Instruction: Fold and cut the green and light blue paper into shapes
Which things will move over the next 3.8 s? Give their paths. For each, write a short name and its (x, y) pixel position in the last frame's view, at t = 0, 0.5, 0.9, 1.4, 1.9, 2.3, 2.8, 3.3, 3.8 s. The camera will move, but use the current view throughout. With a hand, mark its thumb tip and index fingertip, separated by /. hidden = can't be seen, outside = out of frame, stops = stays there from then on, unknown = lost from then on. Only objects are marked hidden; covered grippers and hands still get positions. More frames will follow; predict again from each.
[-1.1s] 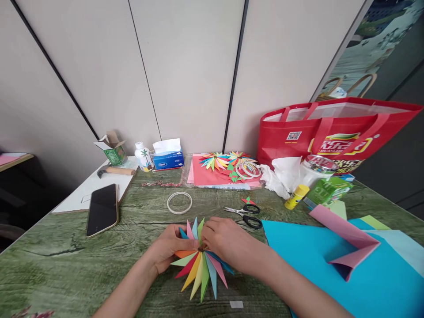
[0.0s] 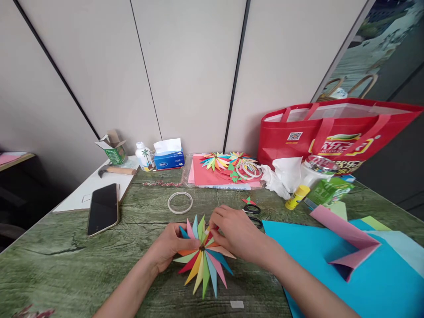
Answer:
multicolored origami star: (202, 250) (202, 250) (202, 247) (202, 242) (201, 240) (200, 232) stops
small white tape backing strip: hidden hidden (207, 241) (239, 269) (243, 260) stops
left hand: (204, 245)/(202, 240) (205, 248)/(201, 243) (203, 243)/(201, 237) (201, 239)/(199, 235) (203, 240)/(199, 235) (198, 231)/(196, 227) stops
right hand: (214, 228)/(214, 232) (213, 233)/(208, 232) (212, 237)/(208, 237) (250, 268)/(250, 271) (205, 235)/(204, 210) (202, 226)/(202, 218) (204, 213)/(204, 212) (206, 218)/(202, 205) (204, 222)/(201, 206)

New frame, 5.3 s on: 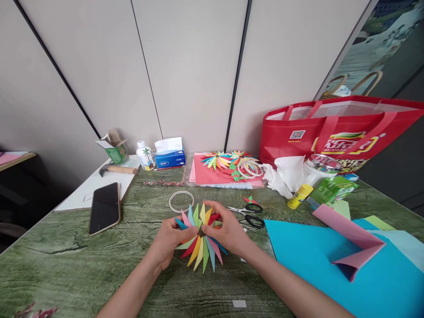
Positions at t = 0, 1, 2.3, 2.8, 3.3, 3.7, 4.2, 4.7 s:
multicolored origami star: (201, 234) (200, 233) (205, 239) stops
left hand: (202, 229)/(197, 225) (200, 227)/(196, 225) (205, 232)/(201, 229) (206, 232)/(202, 231) (210, 238)/(205, 233) (210, 235)/(205, 235) (207, 230)/(203, 230) (207, 231)/(204, 230)
right hand: (205, 227)/(202, 204) (206, 219)/(204, 211) (206, 251)/(207, 241) (210, 236)/(211, 232) (213, 231)/(215, 237) (212, 231)/(213, 235) (211, 234)/(211, 230) (209, 244)/(214, 221)

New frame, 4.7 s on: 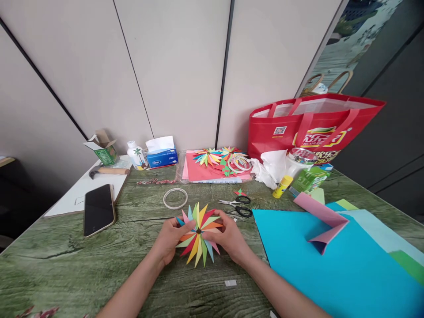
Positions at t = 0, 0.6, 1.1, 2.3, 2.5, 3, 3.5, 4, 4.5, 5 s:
multicolored origami star: (199, 232) (202, 240) (201, 239) (199, 236) (198, 232) (199, 230) (198, 232) (198, 232) (197, 236) (201, 219)
left hand: (199, 224)/(197, 224) (203, 230)/(198, 229) (201, 228)/(196, 228) (200, 225)/(196, 224) (197, 221)/(194, 220) (200, 226)/(195, 225) (201, 226)/(194, 226) (202, 227)/(196, 226) (204, 241)/(202, 232) (194, 219)/(196, 219)
right hand: (202, 235)/(207, 214) (203, 220)/(205, 227) (205, 221)/(204, 225) (202, 232)/(204, 215) (204, 241)/(207, 215) (202, 235)/(206, 221) (200, 236)/(204, 227) (200, 237)/(203, 226) (199, 241)/(200, 233) (211, 219)/(213, 208)

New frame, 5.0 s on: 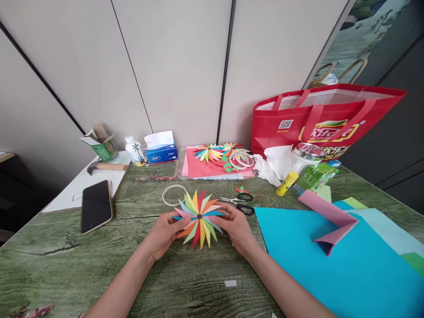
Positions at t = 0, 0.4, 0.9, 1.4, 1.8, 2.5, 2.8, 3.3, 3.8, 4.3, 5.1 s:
left hand: (192, 218)/(194, 217) (197, 220)/(198, 220) (200, 225)/(199, 222) (195, 218)/(196, 215) (192, 214)/(194, 213) (199, 224)/(197, 222) (199, 221)/(197, 219) (193, 215)/(193, 211) (195, 218)/(194, 220) (195, 218)/(194, 220) (197, 223)/(194, 223)
right hand: (210, 218)/(213, 205) (210, 214)/(213, 206) (205, 221)/(210, 222) (206, 220)/(211, 204) (210, 217)/(211, 208) (205, 222)/(205, 221) (206, 220)/(207, 217) (209, 219)/(209, 210) (208, 222)/(208, 216) (208, 222)/(209, 215) (208, 222)/(210, 210)

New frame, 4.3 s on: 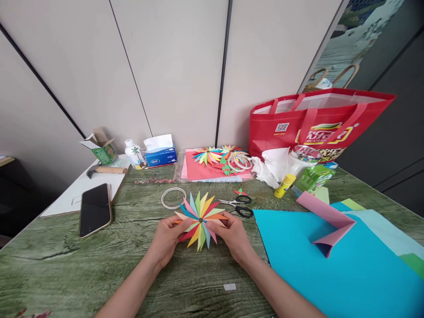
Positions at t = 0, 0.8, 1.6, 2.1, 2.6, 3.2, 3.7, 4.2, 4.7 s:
multicolored origami star: (200, 220) (200, 225) (203, 227) (195, 222) (187, 209) (187, 211) (194, 215) (216, 166) (216, 166)
left hand: (194, 221)/(193, 223) (196, 225)/(193, 226) (192, 221)/(192, 212) (193, 222)/(192, 222) (181, 211)/(181, 211) (189, 221)/(186, 211) (192, 221)/(189, 211) (191, 217)/(189, 210) (203, 225)/(197, 220)
right hand: (207, 224)/(208, 218) (207, 224)/(209, 213) (210, 221)/(211, 209) (208, 228)/(204, 225) (206, 225)/(204, 218) (205, 225)/(205, 225) (206, 227)/(202, 221) (208, 190)/(208, 198) (348, 237)/(328, 231)

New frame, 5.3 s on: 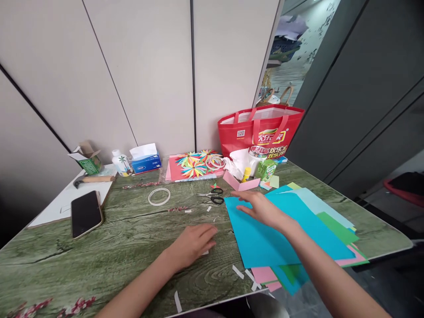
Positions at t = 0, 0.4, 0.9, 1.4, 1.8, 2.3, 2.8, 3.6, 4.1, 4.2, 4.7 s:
stack of colored paper with blue top sheet: (281, 231) (283, 231) (286, 227) (288, 226) (295, 224) (288, 214) (226, 257) (167, 265) (167, 268) (170, 267) (161, 312)
light green sheet with cut-out corner: (294, 186) (294, 186) (294, 186) (294, 186) (294, 186) (294, 186) (294, 186) (302, 220) (323, 193) (304, 195) (222, 199)
left hand: (215, 245)/(218, 231) (243, 263)/(258, 257) (234, 224)/(233, 236) (251, 224)/(256, 235) (264, 208)/(275, 214) (213, 201)/(228, 214) (187, 246)/(187, 228) (127, 265)/(130, 249) (133, 262)/(137, 245) (137, 260)/(139, 241) (125, 237)/(143, 229)
right hand: (239, 207)/(230, 193) (305, 288)/(261, 230) (298, 257)/(276, 240) (304, 277)/(275, 235) (300, 274)/(296, 264) (294, 230)/(289, 232) (202, 302)/(190, 273) (293, 249)/(284, 239) (343, 228)/(335, 232) unknown

